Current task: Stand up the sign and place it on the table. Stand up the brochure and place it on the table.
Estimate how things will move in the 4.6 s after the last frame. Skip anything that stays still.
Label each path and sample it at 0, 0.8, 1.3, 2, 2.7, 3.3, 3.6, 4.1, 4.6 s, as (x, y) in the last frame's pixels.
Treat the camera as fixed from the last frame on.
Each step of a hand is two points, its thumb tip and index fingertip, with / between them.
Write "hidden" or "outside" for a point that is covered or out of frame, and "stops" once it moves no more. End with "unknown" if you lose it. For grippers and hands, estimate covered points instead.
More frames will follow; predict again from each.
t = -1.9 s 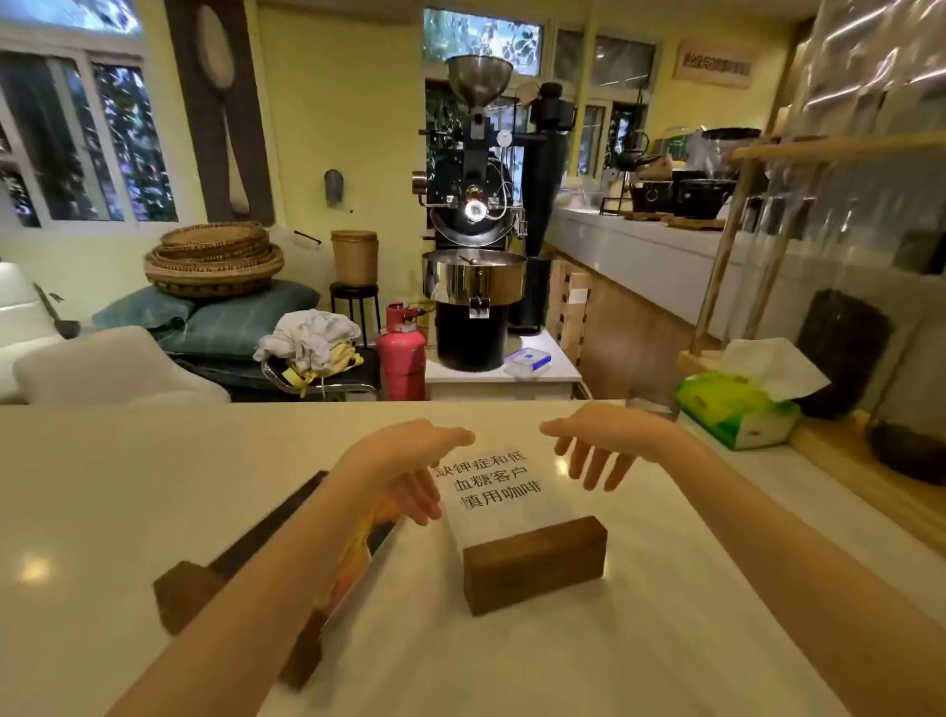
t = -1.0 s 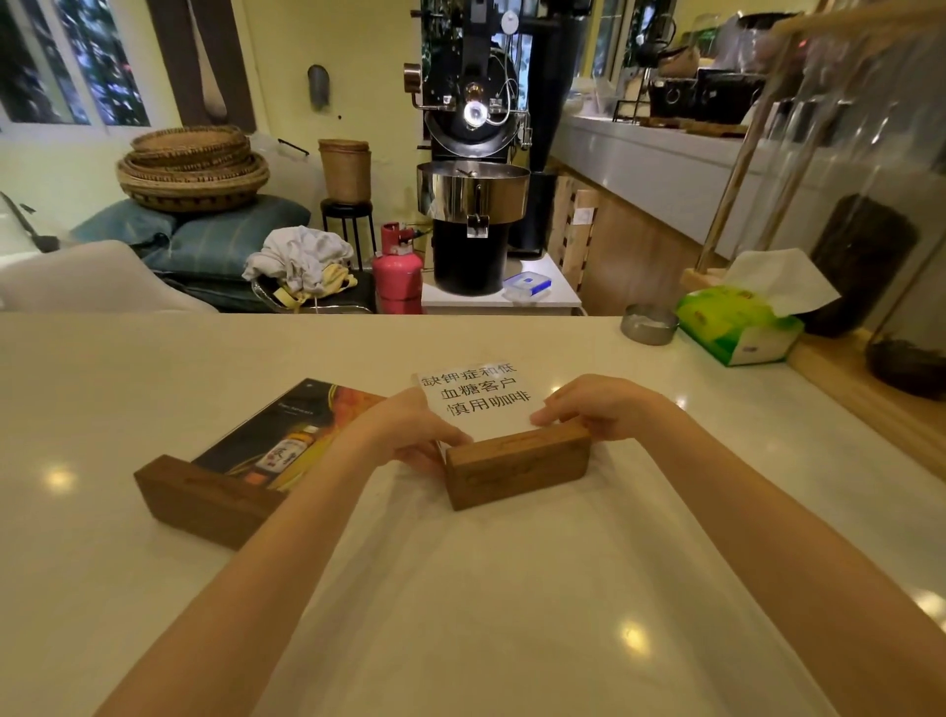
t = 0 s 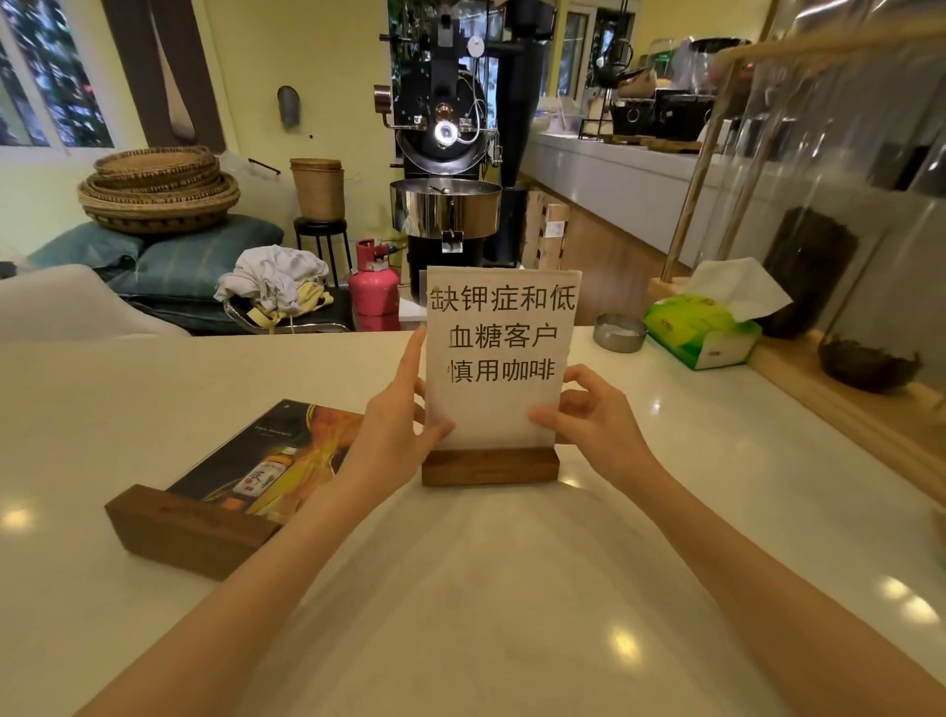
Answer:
black and orange brochure on a wooden base: (251, 480) (251, 480) (251, 480) (256, 484) (289, 421) (312, 402) (306, 406) (302, 411) (312, 409)
left hand: (454, 420)/(419, 321) (457, 426)/(426, 350) (253, 409)/(265, 409) (236, 462)/(233, 441) (267, 415)/(259, 359) (293, 410)/(272, 348) (294, 419)/(264, 354) (302, 432)/(261, 363) (316, 438)/(259, 354)
right hand: (530, 409)/(541, 386) (545, 413)/(581, 395) (346, 461)/(355, 469) (295, 490)/(309, 490) (333, 432)/(358, 405) (360, 435)/(382, 396) (359, 442)/(382, 401) (370, 443)/(390, 397) (532, 423)/(573, 390)

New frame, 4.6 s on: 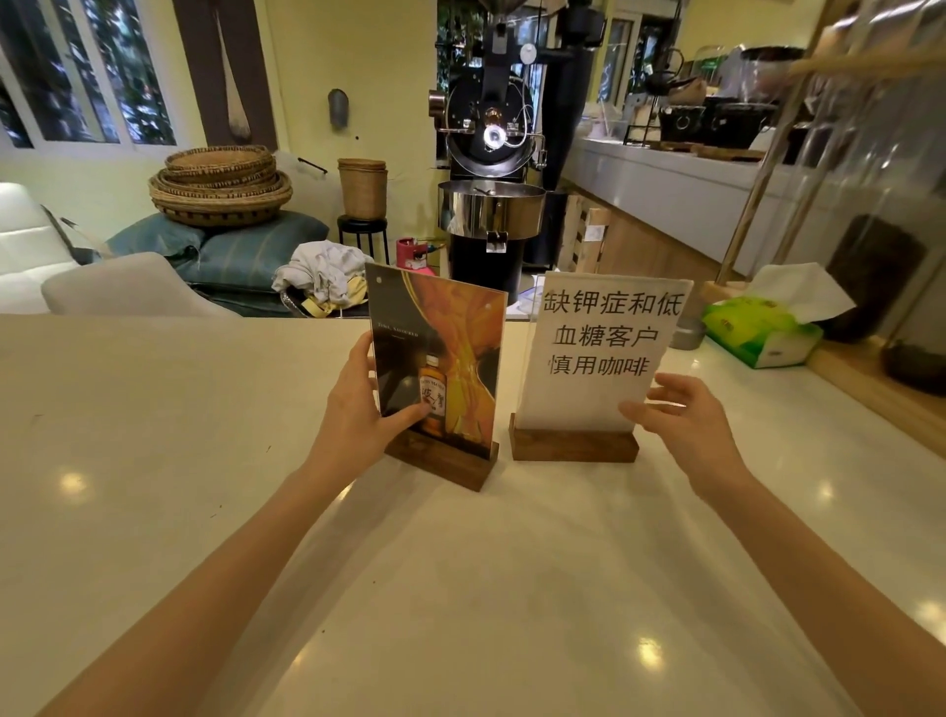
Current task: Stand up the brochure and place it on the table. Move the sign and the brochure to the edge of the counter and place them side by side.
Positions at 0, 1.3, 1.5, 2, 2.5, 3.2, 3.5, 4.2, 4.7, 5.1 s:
white sign with Chinese text on a wooden base: (597, 367) (736, 376) (786, 378) (900, 389) outside outside outside outside outside outside
black and orange brochure on a wooden base: (438, 375) (601, 344) (652, 339) (757, 338) (819, 338) (869, 333) (876, 335) (893, 331) (904, 324) (904, 324)
left hand: (431, 403)/(384, 328) (587, 370)/(553, 295) (635, 365)/(602, 291) (737, 364)/(706, 293) (796, 360)/(773, 297) (841, 354)/(827, 299) (852, 355)/(837, 299) (875, 373)/(851, 315) (849, 386)/(842, 372) (849, 391)/(841, 377)
right hand: (620, 402)/(654, 375) (761, 410)/(754, 380) (814, 412)/(807, 382) (932, 424)/(932, 403) outside outside outside outside outside outside

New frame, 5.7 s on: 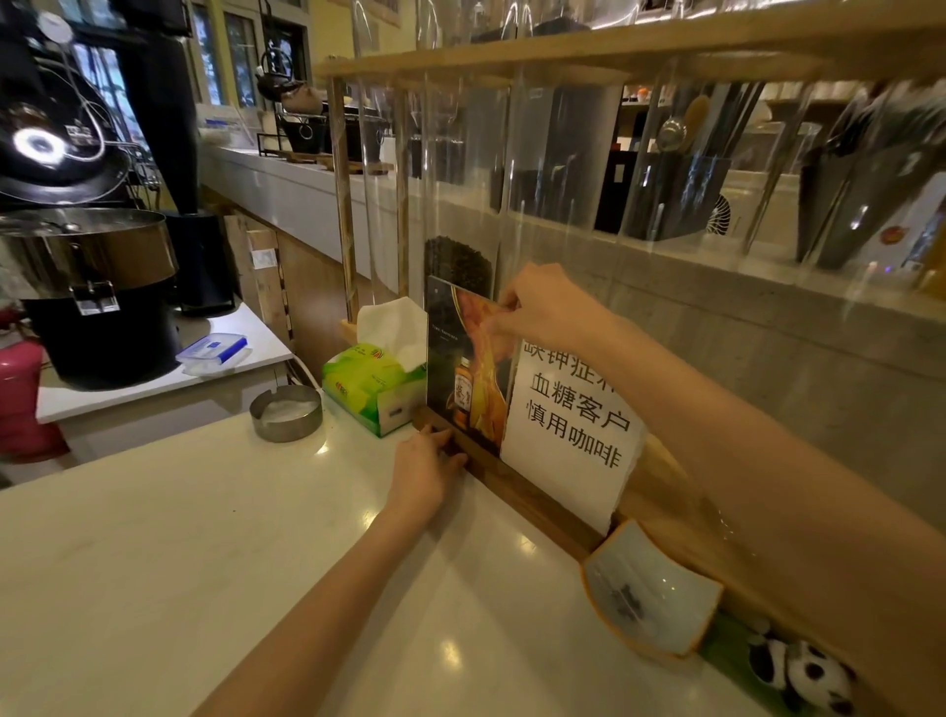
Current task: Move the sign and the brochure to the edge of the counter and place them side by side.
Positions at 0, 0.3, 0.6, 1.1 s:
left hand: (461, 448)/(455, 426) (487, 477)/(495, 456) (496, 479)/(506, 462) (496, 480)/(506, 463)
right hand: (480, 322)/(498, 321) (545, 336)/(563, 340) (558, 345)/(570, 341) (559, 346)/(569, 339)

